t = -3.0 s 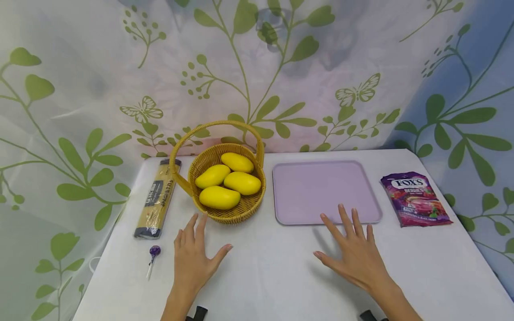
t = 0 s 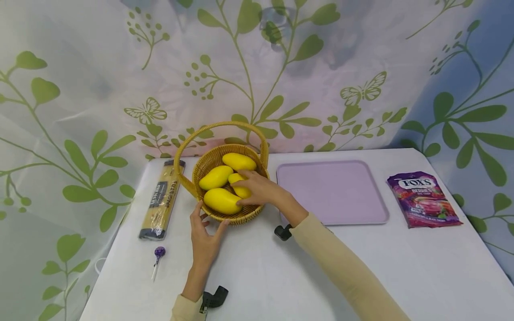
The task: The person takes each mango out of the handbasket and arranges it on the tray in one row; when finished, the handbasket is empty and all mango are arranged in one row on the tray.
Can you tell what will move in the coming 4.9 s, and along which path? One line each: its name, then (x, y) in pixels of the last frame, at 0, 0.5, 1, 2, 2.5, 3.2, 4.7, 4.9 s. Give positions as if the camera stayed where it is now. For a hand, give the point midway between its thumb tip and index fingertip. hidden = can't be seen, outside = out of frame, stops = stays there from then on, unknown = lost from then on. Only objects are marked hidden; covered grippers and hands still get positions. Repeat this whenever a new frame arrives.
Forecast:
yellow mango: (241, 185) (240, 185) (240, 184) (265, 170) (293, 173) (300, 183) (297, 187) (296, 187)
right hand: (237, 196) (238, 194) (239, 191) (264, 180) (291, 180) (298, 187) (294, 190) (288, 187)

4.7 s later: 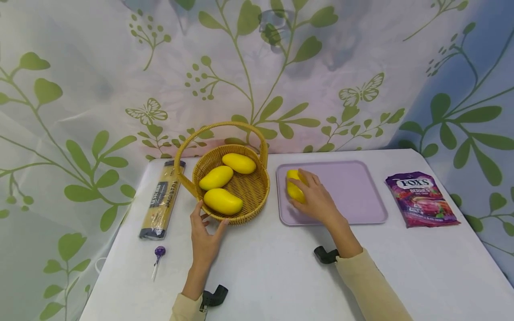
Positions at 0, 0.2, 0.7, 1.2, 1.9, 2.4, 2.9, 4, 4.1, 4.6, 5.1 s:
yellow mango: (223, 202) (223, 202) (223, 202) (222, 201) (221, 201) (221, 198) (227, 190) (301, 169) (308, 169) (318, 179) (318, 184)
right hand: (293, 190) (287, 186) (244, 189) (223, 202) (223, 205) (223, 202) (228, 196) (304, 174) (311, 174) (321, 181) (321, 183)

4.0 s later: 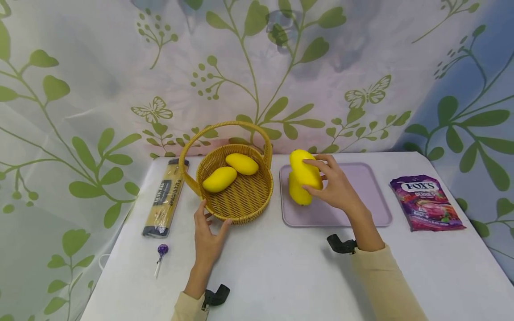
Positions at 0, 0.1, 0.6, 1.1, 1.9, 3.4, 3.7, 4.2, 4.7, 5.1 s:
yellow mango: (306, 170) (313, 170) (322, 181) (322, 185) stops
right hand: (308, 175) (315, 175) (325, 183) (325, 184) (324, 185) (236, 175) stops

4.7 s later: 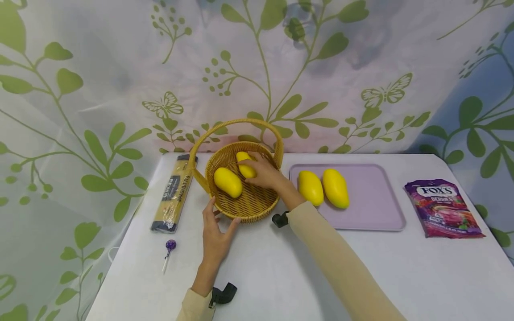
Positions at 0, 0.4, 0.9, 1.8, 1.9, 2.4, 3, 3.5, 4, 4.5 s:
yellow mango: (247, 165) (245, 166) (245, 166) (263, 172) (267, 172) (299, 169) (352, 168) (364, 182) (358, 188) (355, 188)
right hand: (245, 172) (244, 173) (245, 175) (263, 185) (266, 185) (298, 183) (350, 180) (362, 191) (356, 196) (352, 196)

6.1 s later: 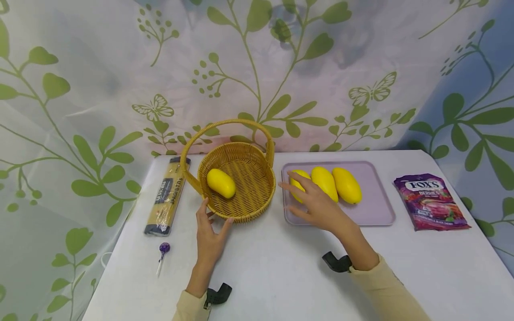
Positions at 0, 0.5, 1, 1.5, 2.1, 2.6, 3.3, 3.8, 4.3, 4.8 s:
yellow mango: (221, 183) (221, 183) (221, 183) (221, 183) (220, 182) (221, 182) (223, 182) (228, 178) (242, 176) (256, 180)
right hand: (288, 197) (263, 200) (240, 190) (229, 187) (220, 190) (223, 190) (225, 191) (231, 187) (244, 188) (260, 194)

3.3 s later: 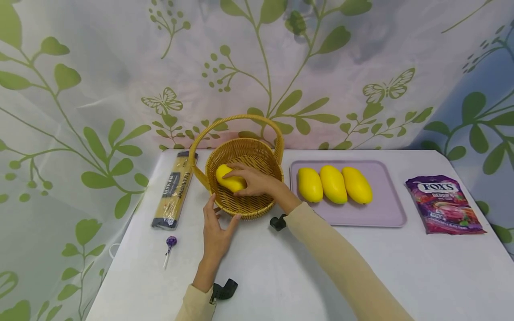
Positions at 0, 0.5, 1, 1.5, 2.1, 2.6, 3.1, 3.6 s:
yellow mango: (230, 178) (237, 174) (251, 174) (265, 178) (293, 182) (328, 172) (370, 169) (384, 176)
right hand: (232, 187) (239, 184) (253, 185) (269, 192) (297, 196) (331, 185) (372, 179) (385, 184)

